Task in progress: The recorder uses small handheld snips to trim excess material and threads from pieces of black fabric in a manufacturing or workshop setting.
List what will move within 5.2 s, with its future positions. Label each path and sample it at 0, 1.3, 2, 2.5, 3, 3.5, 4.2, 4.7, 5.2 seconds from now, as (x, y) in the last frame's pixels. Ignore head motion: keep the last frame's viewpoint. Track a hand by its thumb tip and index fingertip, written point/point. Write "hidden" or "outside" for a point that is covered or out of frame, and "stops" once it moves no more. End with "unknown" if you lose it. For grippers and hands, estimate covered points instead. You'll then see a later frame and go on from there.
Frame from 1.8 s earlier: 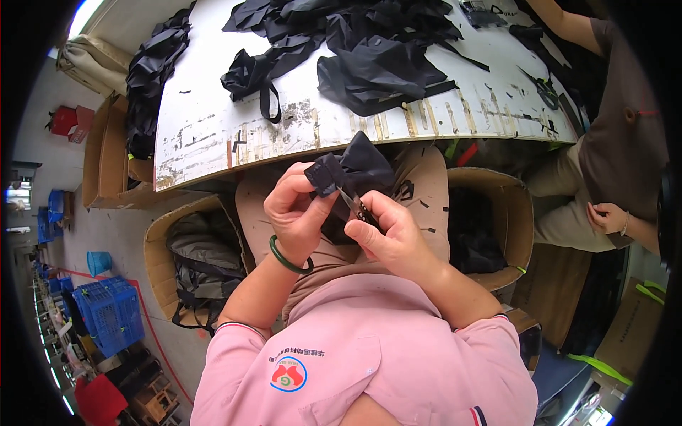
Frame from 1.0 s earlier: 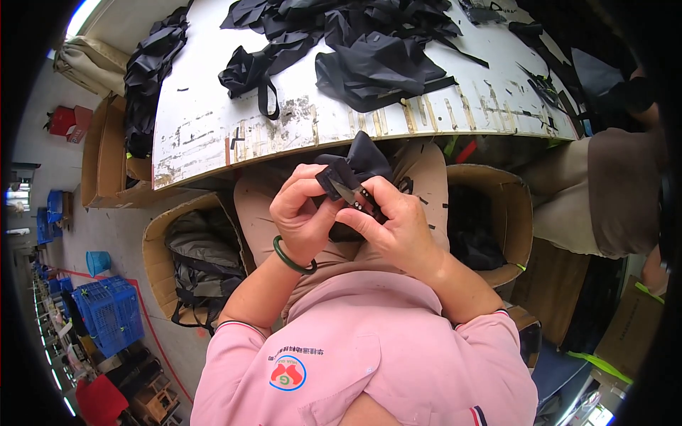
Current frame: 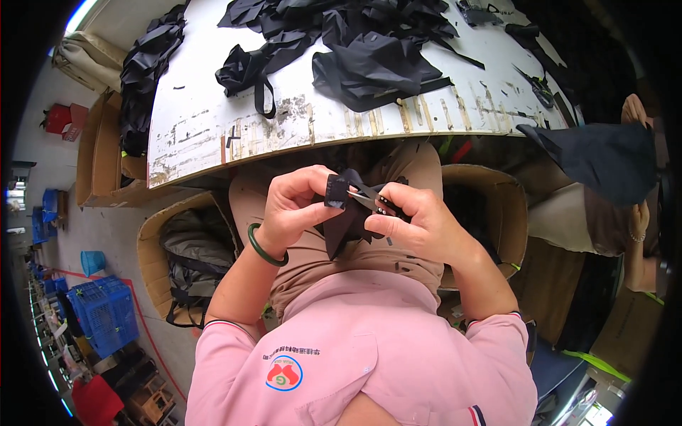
small thread snips: (376, 202) (384, 230) (376, 243) (372, 248) (381, 240) (382, 215) (379, 220) (394, 192) (509, 258)
black fabric piece with strap: (344, 213) (345, 258) (340, 270) (342, 271) (345, 272) (353, 215) (355, 224) (371, 225) (439, 215)
left hand: (338, 213)/(336, 205) (331, 246)/(340, 240) (333, 258)/(345, 253) unknown
right hand: (368, 224)/(386, 217) (383, 253)/(401, 240) (378, 267)/(390, 243) (375, 268)/(387, 244) (383, 265)/(394, 244) (374, 238)/(394, 220) (373, 238)/(395, 224) (385, 207)/(392, 191) (509, 252)/(511, 256)

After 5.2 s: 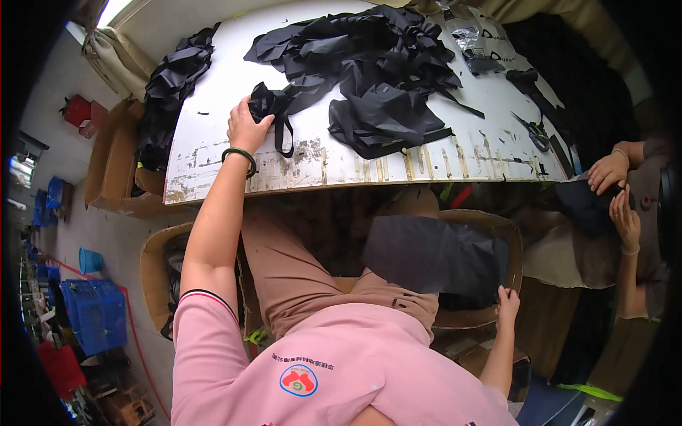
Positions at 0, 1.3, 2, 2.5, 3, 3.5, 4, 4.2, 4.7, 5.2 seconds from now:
small thread snips: (501, 295) (480, 291) (387, 177) (296, 291) (388, 181) (389, 202) (392, 205) (388, 208) (405, 207) (385, 223)
black fabric piece with strap: (277, 103) (336, 248) (291, 161) (282, 188) (315, 196) (327, 191) (335, 198) (350, 207) (343, 240) (335, 249)
left hand: (270, 117)/(252, 100) (263, 182)/(271, 174) (298, 194)/(312, 170) (268, 177)/(282, 155) (314, 221)/(319, 194) (299, 190)/(310, 173) (287, 181)/(285, 168) (353, 232)/(346, 206) (360, 242)/(353, 222) (347, 242)/(343, 228)
right hand: (501, 290)/(503, 293) (418, 326)/(415, 312) (351, 193)/(361, 162) (304, 277)/(287, 259) (364, 188)/(379, 198) (367, 210)/(381, 216) (366, 221)/(384, 225) (361, 224)/(384, 229) (372, 221)/(384, 225) (365, 236)/(372, 207)

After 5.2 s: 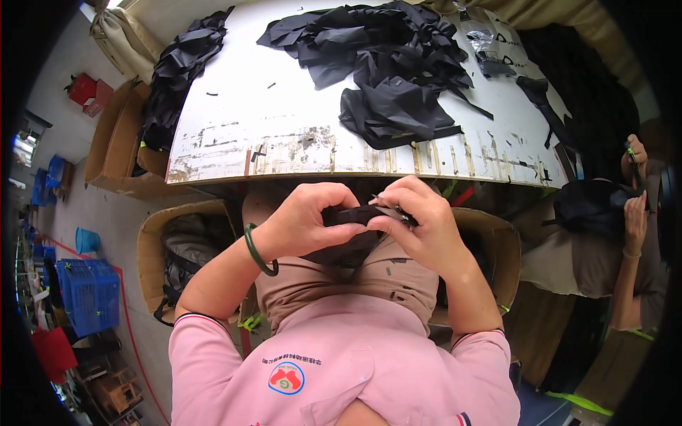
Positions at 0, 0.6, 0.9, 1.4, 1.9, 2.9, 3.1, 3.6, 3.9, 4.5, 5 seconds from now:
small thread snips: (396, 213) (350, 239) (412, 199) (401, 197) (383, 202) (370, 225) (371, 226) (375, 229) (378, 232) (381, 232) (391, 235)
black fabric piece with strap: (347, 234) (351, 271) (367, 233) (363, 235) (363, 247) (353, 215) (354, 217) (356, 228) (357, 231) (361, 231) (363, 240)
left hand: (356, 229)/(353, 215) (362, 238)/(373, 229) (358, 215)/(361, 196) (359, 224)/(359, 216) (359, 242)/(355, 234) (353, 222)/(347, 217) (356, 225)/(350, 220) (355, 234)/(351, 229) (355, 236)/(351, 233) (356, 234)/(355, 232) (356, 241)/(352, 234)
right hand: (375, 225)/(384, 196) (356, 259)/(358, 251) (382, 214)/(389, 203) (374, 211)/(373, 206) (370, 218)/(363, 219) (354, 240)/(369, 237) (356, 239)/(371, 236) (362, 242)/(372, 236) (365, 246)/(376, 240) (365, 242)/(379, 238) (381, 249)/(392, 254)

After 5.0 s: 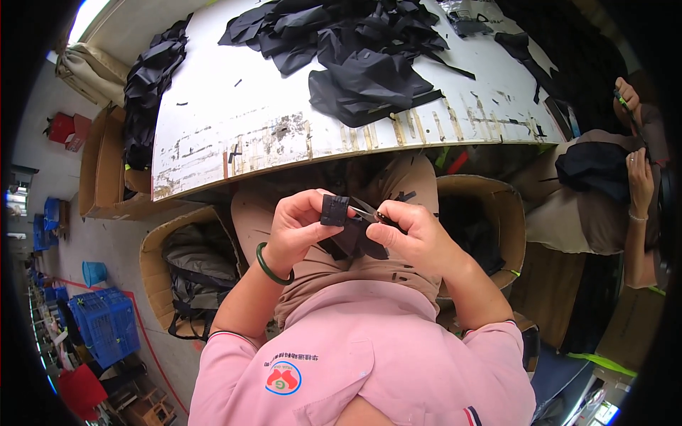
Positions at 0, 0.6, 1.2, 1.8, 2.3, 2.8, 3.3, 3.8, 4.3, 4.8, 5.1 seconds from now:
small thread snips: (376, 216) (384, 220) (377, 227) (379, 244) (372, 252) (379, 240) (377, 229) (389, 222) (508, 237) (490, 247) (454, 186)
black fabric piece with strap: (346, 226) (353, 233) (357, 239) (347, 260) (341, 276) (346, 273) (352, 227) (355, 230) (422, 226) hidden hidden
black fabric piece with strap: (364, 83) (364, 83) (364, 83) (364, 83) (364, 83) (364, 83) (364, 83) (364, 83) (364, 83) (349, 43) (225, 11)
left hand: (340, 228)/(333, 221) (346, 237)/(343, 229) (350, 244)/(350, 236) (333, 256)/(341, 248) (330, 271)/(344, 265) (344, 265)/(351, 257) (354, 231)/(357, 221) (356, 230)/(357, 222) (348, 115)/(342, 93) (282, 25)/(275, 31) (113, 62)/(126, 46)
right hand: (367, 233)/(381, 236) (374, 243)/(396, 233) (368, 246)/(394, 236) (377, 264)/(398, 251) (369, 274)/(386, 254) (373, 266)/(390, 249) (366, 251)/(388, 234) (373, 248)/(393, 231) (498, 238)/(499, 246) (483, 246)/(478, 250) (439, 181)/(434, 183)

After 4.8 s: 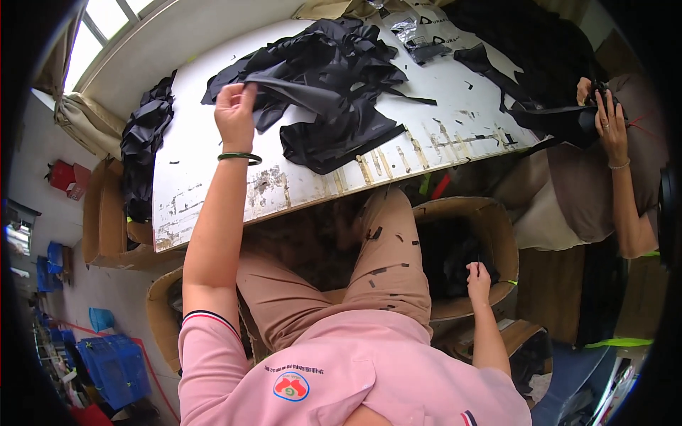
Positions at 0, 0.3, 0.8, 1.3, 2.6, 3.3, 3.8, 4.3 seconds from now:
small thread snips: (478, 264) (426, 214) (272, 182) (334, 200) (324, 195) (333, 217) (350, 205) (349, 217)
black fabric piece with strap: (309, 98) (198, 86) (231, 319) (299, 220) (309, 249) (288, 248) (283, 230) (303, 258)
left hand: (251, 89)/(246, 94) (113, 131)/(122, 117) (142, 348)/(147, 346) (294, 259)/(273, 200) (290, 259)/(281, 227) (249, 222)/(267, 215) (233, 220)/(230, 209) (309, 259)/(300, 243)
right hand: (471, 264)/(468, 269) (411, 211)/(407, 213) (266, 179)/(252, 184) (335, 207)/(323, 181) (297, 221)/(293, 210) (317, 238)/(328, 237) (326, 221)/(341, 227) (320, 239)/(327, 235)

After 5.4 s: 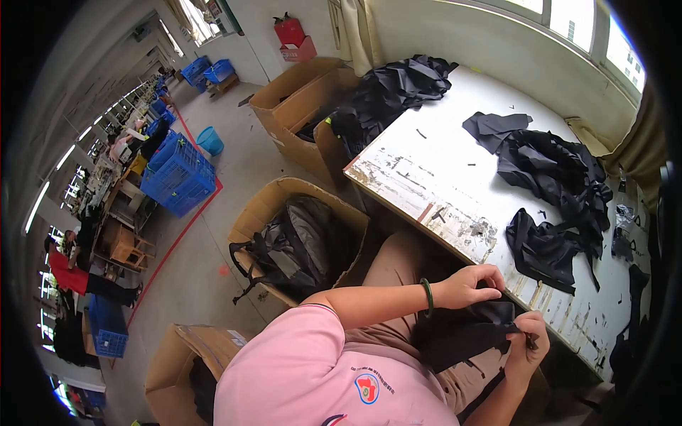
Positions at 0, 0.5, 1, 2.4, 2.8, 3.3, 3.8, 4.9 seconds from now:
small thread snips: (530, 341) (513, 307) (508, 301) (484, 320) (483, 317) (484, 320) (491, 322) (479, 341)
black fabric piece with strap: (469, 332) (473, 320) (475, 318) (481, 302) (483, 305) (482, 308) (474, 319) (461, 335)
left hand: (498, 300)/(501, 290) (477, 313)/(484, 306) (478, 308)/(479, 304) (475, 298)/(476, 292) (472, 308)/(472, 304) (469, 306)/(473, 305) (470, 319)/(474, 314) (457, 337)/(461, 333)
right hand: (511, 328)/(517, 328) (494, 307)/(497, 304) (494, 306)/(494, 301) (472, 325)/(471, 335) (468, 319)/(475, 329) (472, 320)/(476, 328) (481, 328)/(478, 333) (468, 349)/(482, 353)

